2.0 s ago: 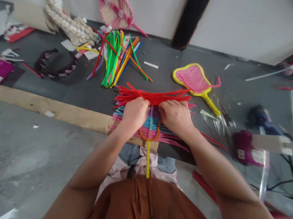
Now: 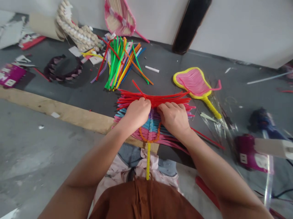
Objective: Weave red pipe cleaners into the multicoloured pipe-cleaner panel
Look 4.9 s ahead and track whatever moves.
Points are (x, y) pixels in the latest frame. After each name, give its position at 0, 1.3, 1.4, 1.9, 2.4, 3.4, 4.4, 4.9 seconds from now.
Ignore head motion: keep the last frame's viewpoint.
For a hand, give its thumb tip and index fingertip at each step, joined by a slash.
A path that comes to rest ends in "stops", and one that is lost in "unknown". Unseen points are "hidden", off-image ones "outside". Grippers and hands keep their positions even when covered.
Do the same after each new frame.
red pipe cleaner: (147, 100) (150, 104) (149, 104) (150, 104) (151, 105) (153, 103) stops
left hand: (144, 108)/(146, 108) (141, 108)/(143, 105) (138, 106)/(141, 105) (134, 107)/(132, 105) (150, 123)/(151, 119) (132, 105)/(131, 100) (142, 106)/(142, 105) (144, 106)/(146, 105)
right hand: (161, 109)/(160, 111) (159, 110)/(159, 111) (159, 111)/(160, 111) (162, 110)/(165, 112) (159, 110)/(160, 110) (174, 110)/(173, 102) (160, 106)/(157, 106) (159, 105)/(157, 106)

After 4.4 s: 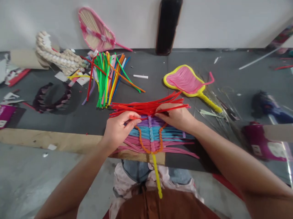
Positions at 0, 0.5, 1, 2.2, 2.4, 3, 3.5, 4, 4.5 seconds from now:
red pipe cleaner: (150, 114) (150, 113) (150, 112) (147, 110) (148, 110) (147, 106) (147, 105) (147, 108) (149, 110)
left hand: (139, 119)/(139, 118) (141, 119)/(143, 117) (144, 115)/(145, 115) (143, 112)/(143, 115) (143, 112)/(143, 114) (145, 110)/(145, 113) (145, 107)/(145, 112) (141, 106)/(141, 113) (139, 110)/(135, 114)
right hand: (157, 113)/(155, 114) (157, 113)/(155, 114) (156, 114)/(155, 114) (151, 110)/(152, 111) (151, 112)/(151, 113) (150, 109)/(150, 111) (152, 103)/(147, 100) (157, 103)/(158, 110) (159, 113)/(155, 116)

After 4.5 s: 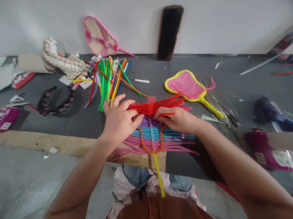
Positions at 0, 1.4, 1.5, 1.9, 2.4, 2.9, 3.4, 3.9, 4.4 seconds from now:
left hand: (140, 115)/(136, 119) (149, 127)/(151, 118) (149, 128)/(151, 118) (150, 129)/(150, 118) (151, 130)/(150, 118) (151, 130)/(151, 118) (149, 128)/(150, 121) (149, 129)/(151, 117) (145, 117)/(145, 121)
right hand: (161, 118)/(156, 121) (174, 115)/(165, 116) (164, 121)/(157, 121) (159, 112)/(159, 115) (162, 110)/(159, 112) (165, 110)/(165, 112) (146, 149)/(145, 121) (164, 135)/(165, 113) (159, 110)/(156, 114)

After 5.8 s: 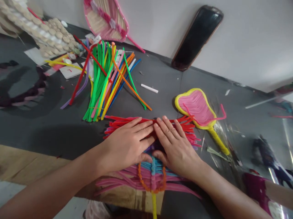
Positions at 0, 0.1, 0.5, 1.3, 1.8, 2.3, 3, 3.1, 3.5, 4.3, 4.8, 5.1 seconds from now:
left hand: (153, 159)/(157, 136) (151, 161)/(157, 137) (140, 151)/(146, 138) (139, 129)/(146, 127) (148, 164)/(161, 132) (146, 148)/(147, 131) (139, 150)/(133, 136) (146, 143)/(139, 134) (183, 150)/(178, 125) (153, 165)/(158, 132) (156, 165)/(160, 134) (159, 167)/(158, 132)
right hand: (155, 147)/(154, 126) (151, 153)/(155, 124) (150, 154)/(155, 124) (150, 152)/(155, 124) (148, 151)/(154, 123) (147, 152)/(154, 123) (146, 152)/(154, 122) (146, 152)/(154, 122) (151, 147)/(149, 124) (159, 146)/(164, 118) (176, 125)/(171, 125) (169, 127)/(166, 127)

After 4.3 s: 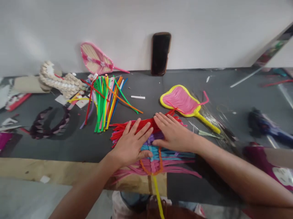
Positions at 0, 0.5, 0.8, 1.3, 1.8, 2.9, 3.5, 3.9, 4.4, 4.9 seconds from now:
left hand: (153, 156)/(153, 129) (156, 155)/(154, 130) (157, 156)/(152, 129) (156, 156)/(153, 131) (155, 156)/(155, 132) (155, 155)/(153, 130) (153, 155)/(151, 129) (153, 157)/(154, 133) (152, 158)/(154, 136) (153, 158)/(154, 133)
right hand: (154, 139)/(154, 117) (161, 119)/(160, 121) (158, 122)/(158, 124) (158, 121)/(160, 124) (157, 124)/(157, 126) (154, 131)/(156, 130) (158, 126)/(157, 129) (171, 118)/(171, 122) (142, 157)/(135, 129) (181, 112)/(173, 101)

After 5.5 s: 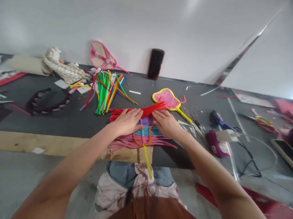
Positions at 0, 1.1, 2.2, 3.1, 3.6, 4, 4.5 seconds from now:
multicoloured pipe-cleaner panel with yellow handle: (142, 127) (142, 125) (142, 127) (143, 133) (143, 139) stops
left hand: (145, 125)/(143, 111) (153, 119)/(149, 108) (152, 120)/(148, 108) (135, 122)/(133, 112) (133, 138)/(134, 122) (159, 135)/(155, 116) (141, 124)/(138, 113)
right hand: (154, 121)/(151, 114) (160, 117)/(161, 115) (150, 114)/(149, 106) (151, 120)/(151, 112) (152, 126)/(153, 116) stops

